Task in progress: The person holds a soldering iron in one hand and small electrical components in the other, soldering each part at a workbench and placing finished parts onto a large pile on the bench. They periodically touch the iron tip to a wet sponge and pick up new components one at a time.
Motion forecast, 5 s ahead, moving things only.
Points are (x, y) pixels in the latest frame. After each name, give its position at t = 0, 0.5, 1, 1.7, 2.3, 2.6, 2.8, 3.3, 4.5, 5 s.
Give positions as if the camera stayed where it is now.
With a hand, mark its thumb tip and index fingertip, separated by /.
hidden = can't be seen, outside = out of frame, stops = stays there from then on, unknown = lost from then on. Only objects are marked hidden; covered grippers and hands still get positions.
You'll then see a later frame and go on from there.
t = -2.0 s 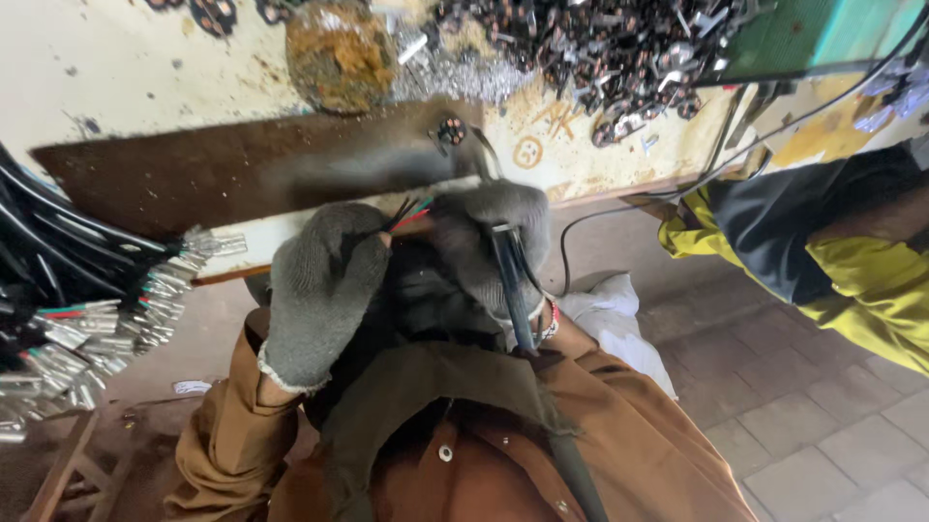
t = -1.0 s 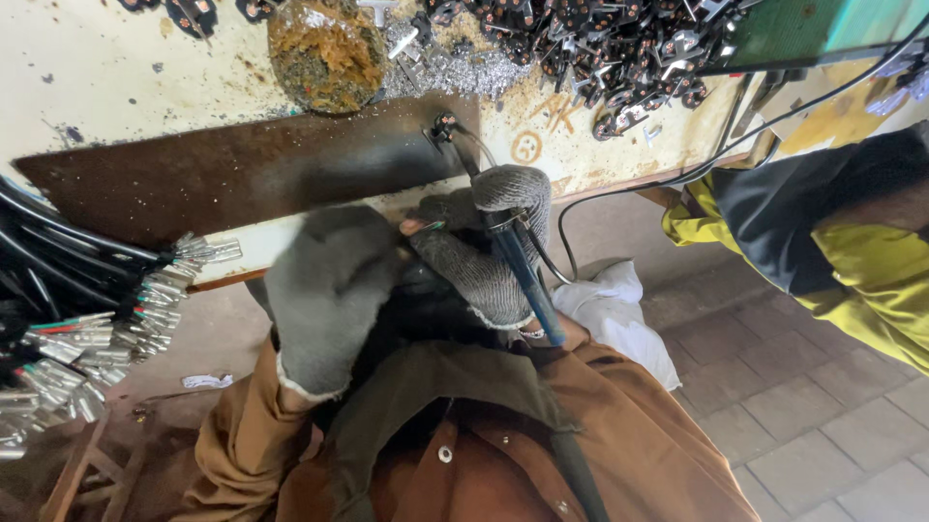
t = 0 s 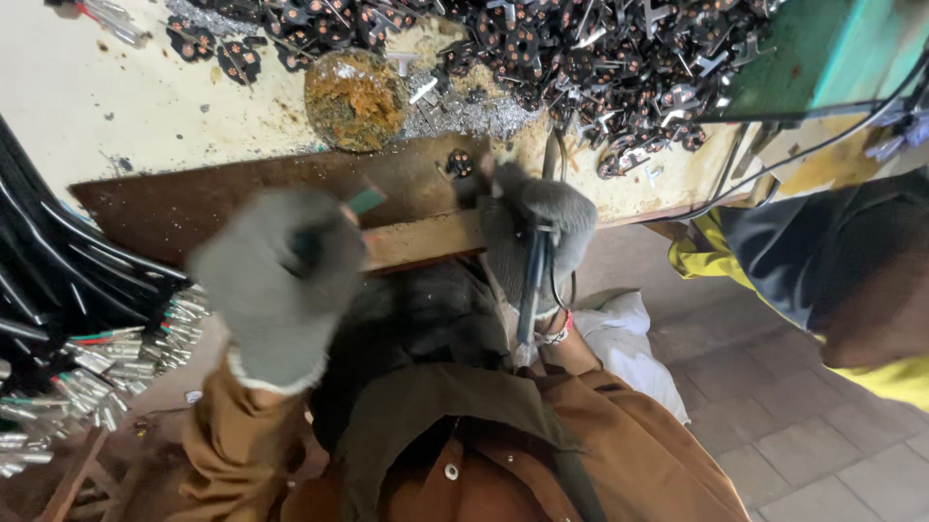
blue-handled soldering iron: (540, 239) (523, 234) (528, 263) (532, 264) (504, 277) (485, 285) (488, 281) (494, 270) (486, 275) (565, 259)
black cable with red and green wires: (337, 220) (281, 208) (391, 212) (393, 215) (397, 207) (403, 208) (403, 209) (403, 210) hidden (395, 210)
round black connector with metal tab: (459, 164) (453, 177) (422, 174) stops
left hand: (338, 205)/(336, 204) (307, 172)/(297, 173) (399, 205)/(396, 192) (398, 212)/(396, 197) (398, 207)/(399, 195) (408, 203)/(407, 189) (419, 200)/(408, 196) (423, 197)/(410, 197) (415, 207)/(407, 201) (400, 207)/(399, 196)
right hand: (474, 203)/(493, 206) (458, 212)/(480, 187) (479, 234)/(502, 211) (483, 253)/(484, 235) (467, 268)/(478, 236) (452, 280)/(461, 250) (456, 272)/(463, 242) (455, 259)/(471, 231) (454, 278)/(461, 244) (560, 242)/(557, 231)

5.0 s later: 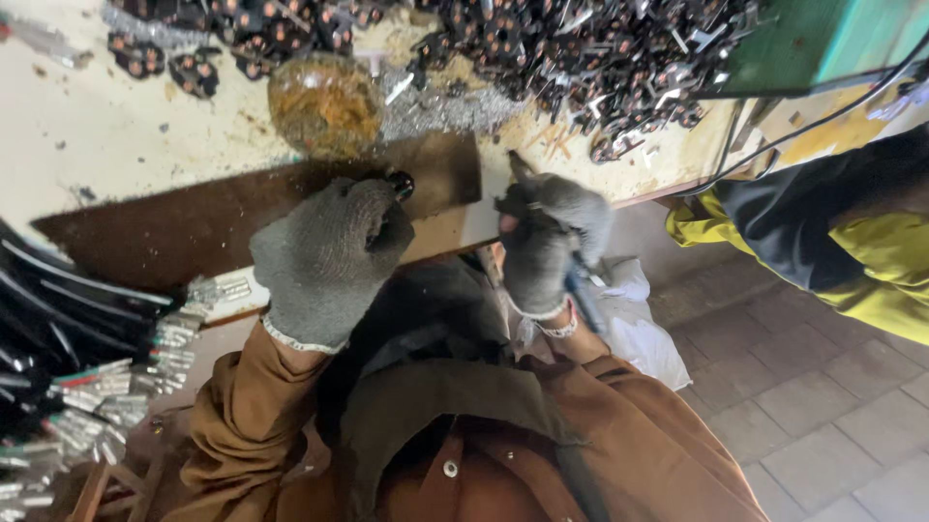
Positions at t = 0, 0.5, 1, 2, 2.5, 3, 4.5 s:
blue-handled soldering iron: (560, 246) (592, 319) (459, 229) (503, 255) (496, 230) (507, 219) (477, 243)
black cable with red and green wires: (380, 210) (375, 235) (377, 233) (380, 229) (381, 223) (396, 222) (402, 211)
round black connector with metal tab: (399, 186) (396, 208) (390, 206) (379, 202) (371, 183) (388, 201) (411, 193)
left hand: (385, 207)/(382, 196) (388, 221)/(383, 219) (414, 218)/(391, 218) (385, 247)/(384, 231) (380, 230)/(376, 217) (397, 235)/(393, 220) (391, 222)/(387, 215)
right hand: (554, 230)/(550, 218) (493, 266)/(502, 251) (430, 215)/(439, 184) (413, 245)/(429, 228) (424, 228)/(426, 193) (437, 222)/(439, 200) (422, 235)/(443, 201)

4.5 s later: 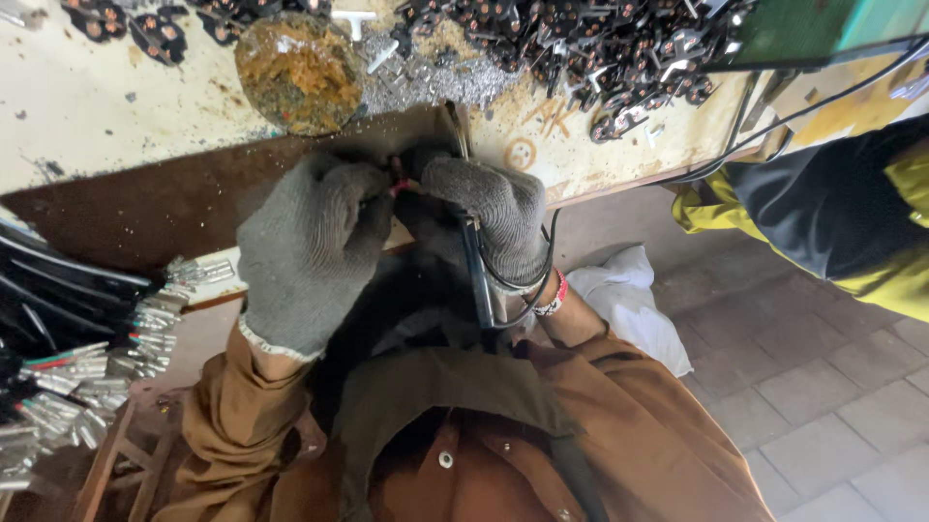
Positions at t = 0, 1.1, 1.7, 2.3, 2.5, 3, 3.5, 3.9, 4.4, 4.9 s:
blue-handled soldering iron: (472, 225) (485, 258) (488, 258) (490, 252) (489, 257) (472, 264) (513, 254) (581, 293) (502, 205) (473, 227)
black cable with red and green wires: (393, 191) (384, 198) (386, 194) (389, 189) (389, 193) (388, 195) (386, 196) (325, 214) (346, 202) (345, 199)
round black connector with metal tab: (398, 170) (395, 179) (395, 180) (395, 174) (396, 177) (392, 176) (395, 180) (339, 187) (357, 180) (358, 179)
left hand: (382, 203)/(377, 195) (391, 192)/(383, 191) (394, 199)/(388, 196) (386, 197)/(383, 191) (387, 197)/(385, 190) (392, 203)/(386, 197) (382, 195)/(386, 193) (348, 197)/(346, 187) stops
right hand: (416, 216)/(436, 180) (449, 244)/(457, 228) (449, 237)/(457, 225) (452, 235)/(456, 217) (448, 250)/(455, 226) (442, 261)/(444, 240) (482, 232)/(472, 221) (489, 241)/(495, 208) (455, 165)/(456, 148) (443, 192)/(445, 173)

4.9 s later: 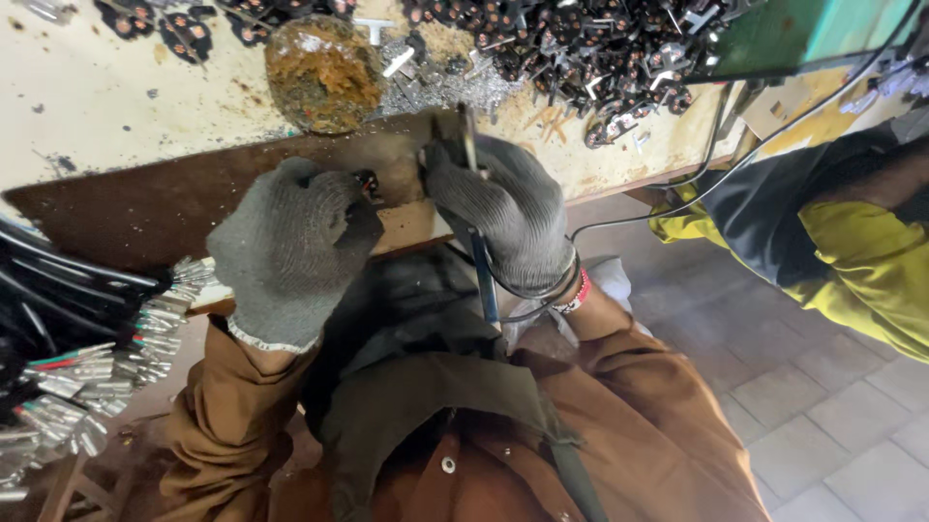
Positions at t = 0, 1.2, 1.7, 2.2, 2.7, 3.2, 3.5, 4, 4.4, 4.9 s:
blue-handled soldering iron: (476, 229) (494, 214) (490, 203) (499, 205) (508, 207) (484, 259) (484, 252) (486, 267) (486, 250) (510, 237)
black cable with red and green wires: (351, 203) (393, 216) (320, 245) hidden hidden hidden hidden hidden hidden hidden
round black connector with metal tab: (364, 183) hidden (374, 203) hidden hidden hidden hidden hidden hidden hidden
black cable with red and green wires: outside outside outside outside (209, 138) (375, 251) (370, 246) (375, 258) (379, 257) (406, 264)
left hand: (356, 203)/(355, 197) (398, 224)/(385, 214) (333, 266)/(301, 227) (362, 240)/(311, 161) (94, 209)/outside (370, 273)/(366, 258) (362, 255)/(355, 242) (368, 255)/(351, 231) (369, 259)/(364, 247) (403, 265)/(394, 260)
right hand: (446, 196)/(449, 177) (454, 211)/(454, 200) (439, 180)/(464, 168) (489, 159)/(507, 122) (470, 162)/(493, 158) (463, 242)/(465, 224) (432, 216)/(433, 221) (400, 253)/(411, 239) (391, 266)/(402, 237) (430, 251)/(441, 229)

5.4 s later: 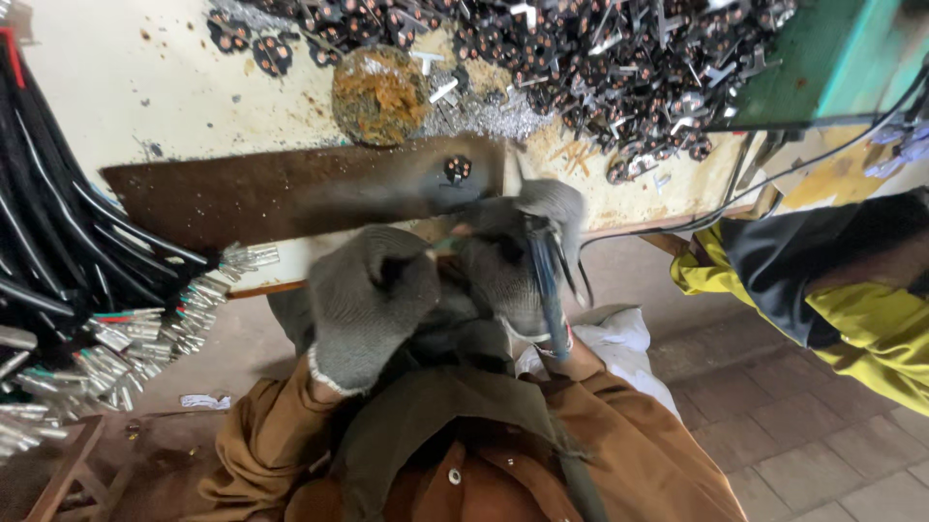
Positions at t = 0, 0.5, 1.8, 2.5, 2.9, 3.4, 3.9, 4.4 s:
blue-handled soldering iron: (539, 246) (509, 235) (506, 260) (522, 276) (516, 273) (518, 274) (523, 275) (517, 268)
round black connector with metal tab: (457, 168) (452, 172) (449, 194) (437, 190) stops
black cable with red and green wires: (421, 257) (308, 174) (400, 201) (418, 203) (421, 205) stops
left hand: (416, 246)/(408, 242) (323, 154)/(311, 157) (407, 204)/(394, 193) (420, 207)/(416, 196) (417, 217)/(417, 201) (418, 216)/(415, 202) (417, 213)/(410, 208) (419, 210)/(419, 202)
right hand: (477, 236)/(482, 223) (458, 207)/(502, 185) (450, 219)/(470, 196) (488, 251)/(492, 233) (480, 256)/(493, 233) (481, 258)/(493, 232) (485, 266)/(497, 234) (475, 258)/(486, 230)

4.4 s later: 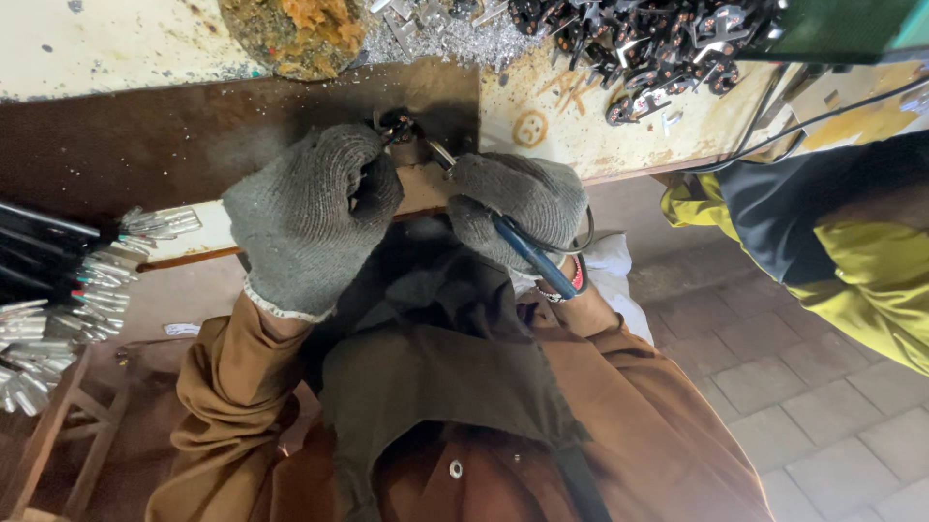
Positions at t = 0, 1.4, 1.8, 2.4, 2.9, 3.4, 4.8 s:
blue-handled soldering iron: (496, 220) (567, 196) (485, 175) (538, 197) (503, 221) (507, 226) (536, 228)
left hand: (375, 154)/(371, 146) (388, 148)/(379, 160) (383, 146)/(379, 150) (382, 146)/(379, 152) (385, 146)/(377, 156) (393, 153)/(383, 150) (392, 141)/(378, 159)
right hand: (447, 208)/(460, 175) (525, 145)/(524, 143) (416, 148)/(462, 126) (467, 181)/(503, 152) (465, 222)/(478, 182) (462, 216)/(474, 180) (477, 196)/(485, 184)

